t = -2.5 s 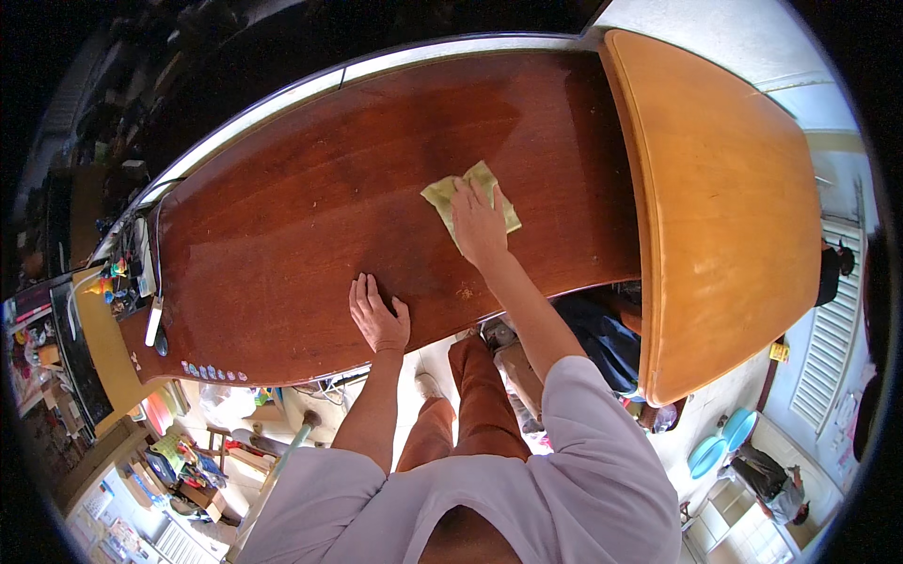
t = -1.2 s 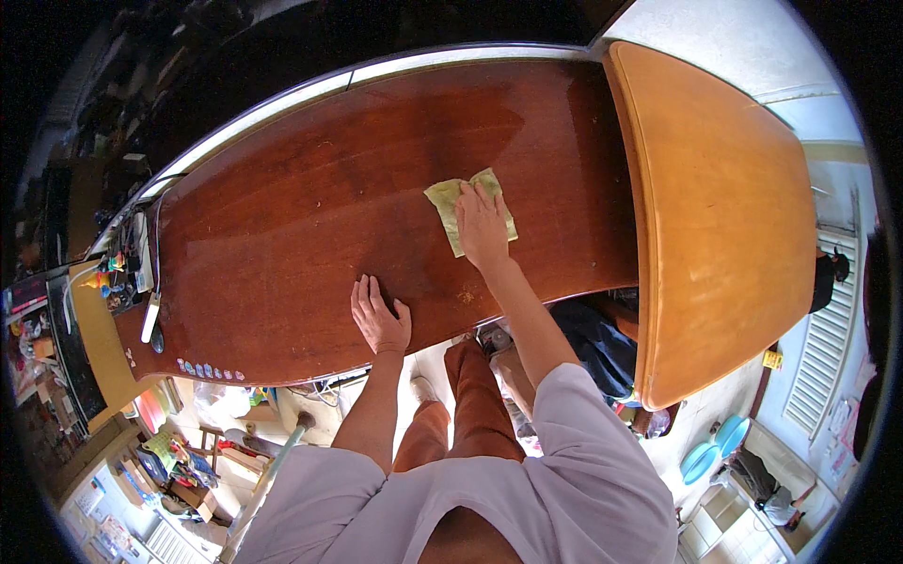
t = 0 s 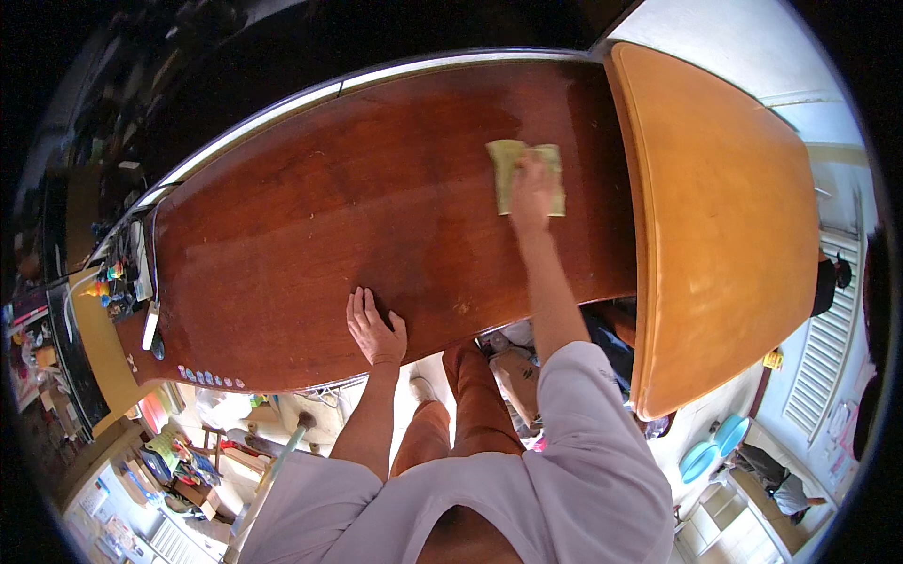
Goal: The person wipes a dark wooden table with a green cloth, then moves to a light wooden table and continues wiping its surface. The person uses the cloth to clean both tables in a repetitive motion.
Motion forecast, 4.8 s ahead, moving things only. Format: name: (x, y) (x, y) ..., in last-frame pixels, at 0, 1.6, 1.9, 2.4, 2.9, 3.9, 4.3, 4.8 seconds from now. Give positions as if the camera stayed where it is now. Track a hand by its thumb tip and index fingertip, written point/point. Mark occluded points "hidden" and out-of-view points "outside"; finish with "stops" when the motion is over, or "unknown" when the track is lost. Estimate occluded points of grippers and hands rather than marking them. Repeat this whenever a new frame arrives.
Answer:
green cloth: (526, 178) (406, 230) (339, 169) (388, 231) (370, 213) (397, 158) (283, 188) (417, 123)
left hand: (389, 313)/(366, 290) (273, 320)/(250, 319) stops
right hand: (514, 174)/(521, 154) (389, 241)/(389, 208) (324, 183)/(322, 153) (374, 243)/(369, 209) (356, 228)/(353, 195) (379, 169)/(377, 139) (271, 204)/(267, 177) (397, 128)/(407, 100)

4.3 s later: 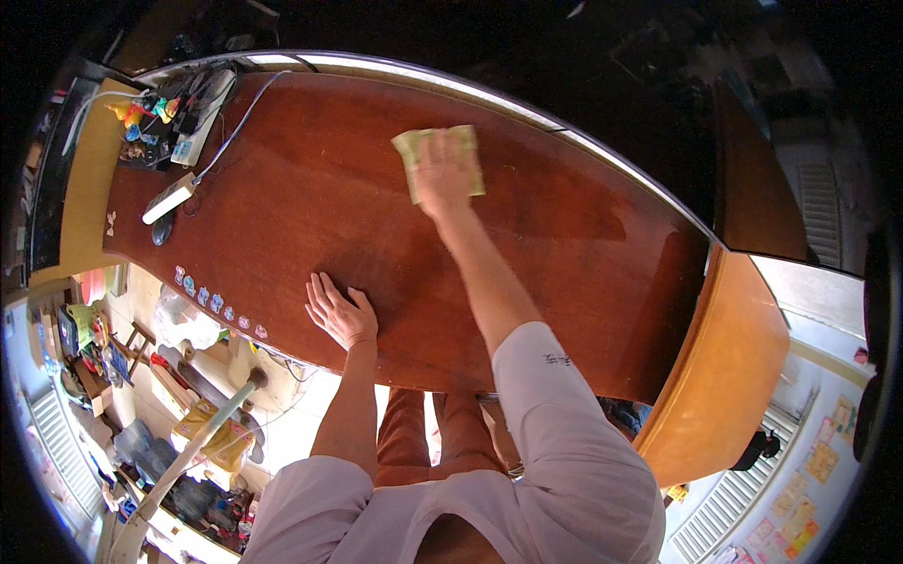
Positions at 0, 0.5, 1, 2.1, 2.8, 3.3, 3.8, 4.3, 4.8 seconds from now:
green cloth: (440, 162) (584, 198) (477, 146) (408, 261) (465, 213) (461, 203) (471, 216) (481, 211) (377, 205)
right hand: (418, 167)/(430, 139) (568, 190)/(587, 174) (454, 143)/(471, 119) (392, 283)/(385, 249) (445, 218)/(449, 189) (444, 206)/(450, 176) (454, 218)/(459, 189) (465, 213)/(471, 182) (361, 219)/(364, 185)

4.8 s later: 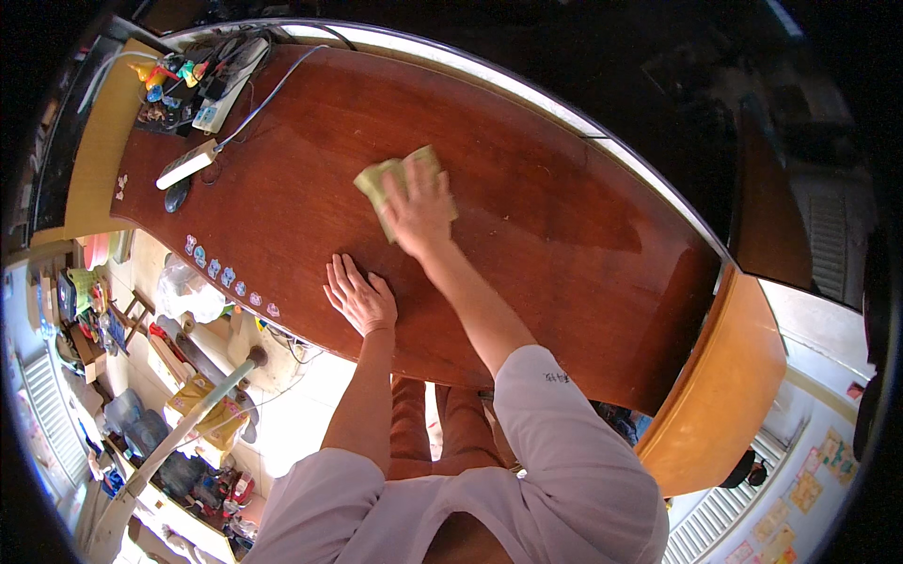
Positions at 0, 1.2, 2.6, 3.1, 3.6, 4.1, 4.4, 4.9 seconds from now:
green cloth: (405, 192) (453, 223) (427, 248) (435, 255) (426, 252) (375, 226) (520, 172) (390, 250)
right hand: (387, 205)/(393, 171) (427, 241)/(435, 209) (419, 261)/(419, 226) (427, 265)/(426, 232) (419, 264)/(416, 231) (363, 239)/(359, 204) (496, 176)/(516, 151) (378, 271)/(376, 235)

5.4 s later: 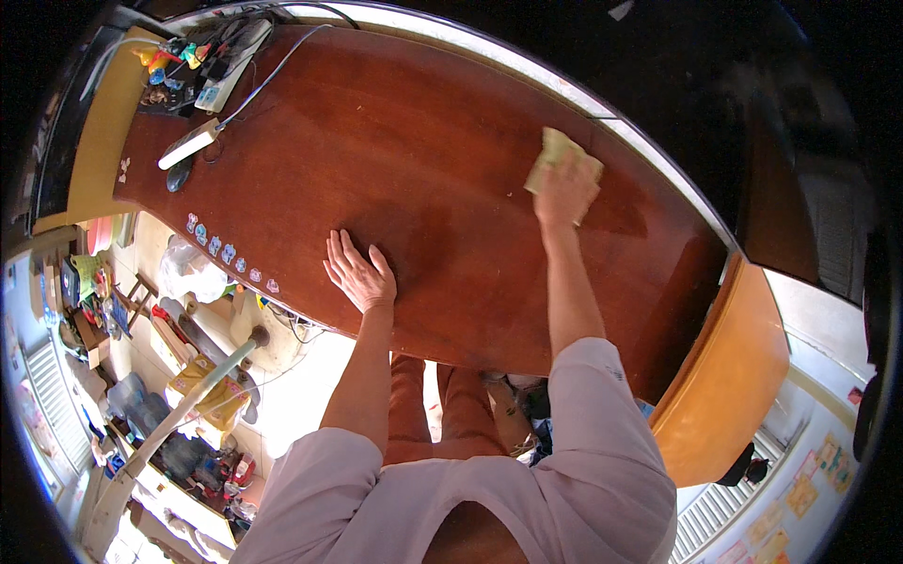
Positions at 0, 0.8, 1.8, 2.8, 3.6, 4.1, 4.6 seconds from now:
green cloth: (563, 169) (584, 296) (499, 440) (443, 519) (423, 540) (419, 550) (435, 554)
left hand: (372, 245)/(342, 230) (298, 307)/(287, 287) (347, 329)/(347, 313) (404, 419)/(393, 409) (417, 409)/(408, 399) (435, 485)/(428, 477) (416, 480)/(410, 473)
right hand: (544, 168)/(571, 153) (566, 289)/(589, 279) (510, 437)/(502, 432) (453, 523)/(452, 516) (428, 544)/(431, 539) (426, 554)/(427, 548) (442, 559)/(443, 553)

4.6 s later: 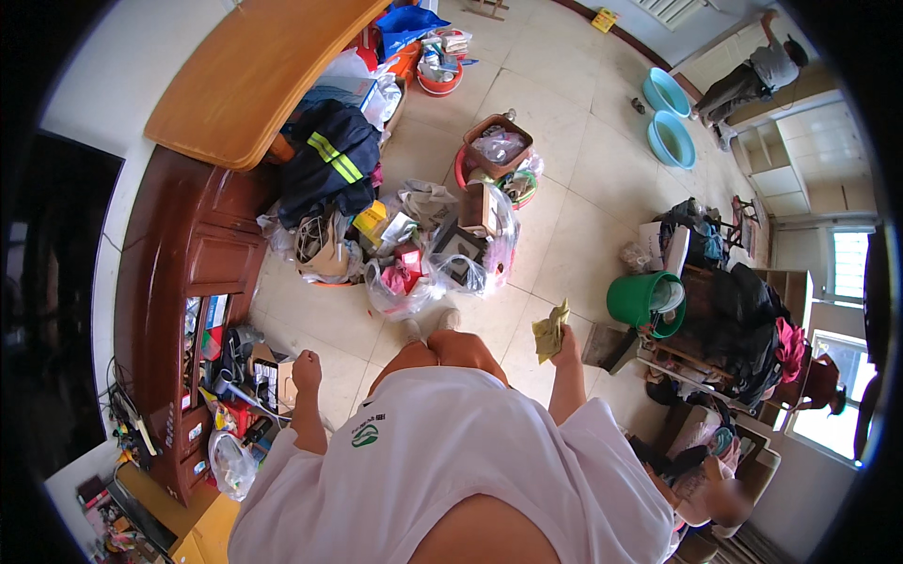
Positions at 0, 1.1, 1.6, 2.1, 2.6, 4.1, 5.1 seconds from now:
green cloth: (549, 331) (652, 265) (679, 247) (671, 147) (606, 65) outside outside
left hand: (313, 351)/(313, 355) (476, 289)/(472, 294) (517, 189)/(511, 196) (515, 210)/(513, 215) (539, 171)/(539, 185) (503, 111)/(509, 122) outside/(327, 2)
right hand: (562, 322)/(551, 320) (661, 259)/(652, 258) (685, 237)/(676, 235) (663, 142)/(656, 143) (606, 58)/(601, 61) outside outside/(319, 2)

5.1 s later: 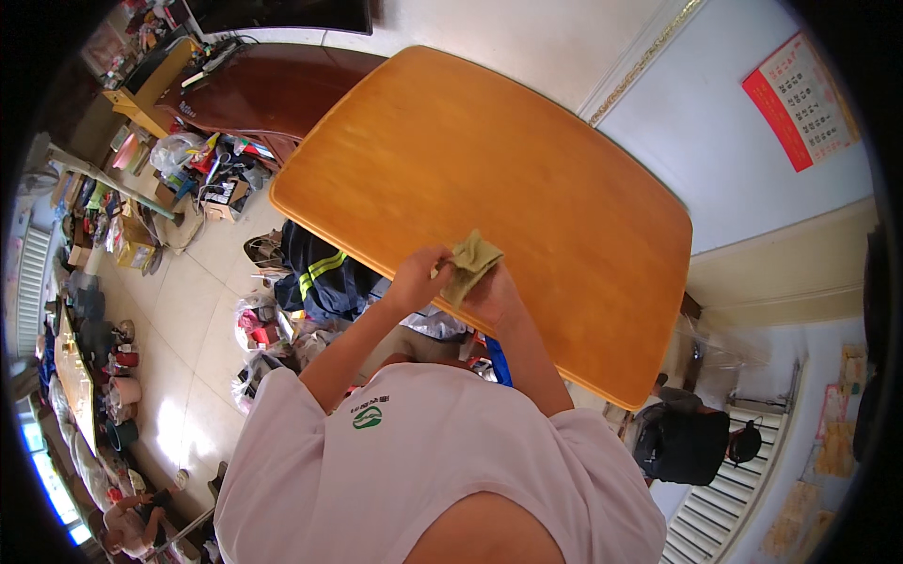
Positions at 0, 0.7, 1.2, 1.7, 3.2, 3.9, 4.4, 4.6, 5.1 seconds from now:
green cloth: (471, 264) (467, 269) (493, 280) (461, 265) (421, 181) (341, 188) (338, 176) stops
left hand: (448, 268)/(448, 257) (426, 208)/(428, 208) (490, 271)/(491, 269) (460, 273)/(455, 278) (273, 212)/(281, 212) (271, 212)/(279, 216) (270, 209)/(274, 210) (306, 192)/(299, 180) (358, 181)/(352, 161)
right hand: (489, 245)/(459, 244) (496, 270)/(483, 263) (503, 265)/(488, 262) (491, 268)/(494, 259) (410, 183)/(422, 165) (333, 204)/(331, 182) (324, 187)/(330, 164) (377, 182)/(391, 163) (475, 218)/(497, 208)

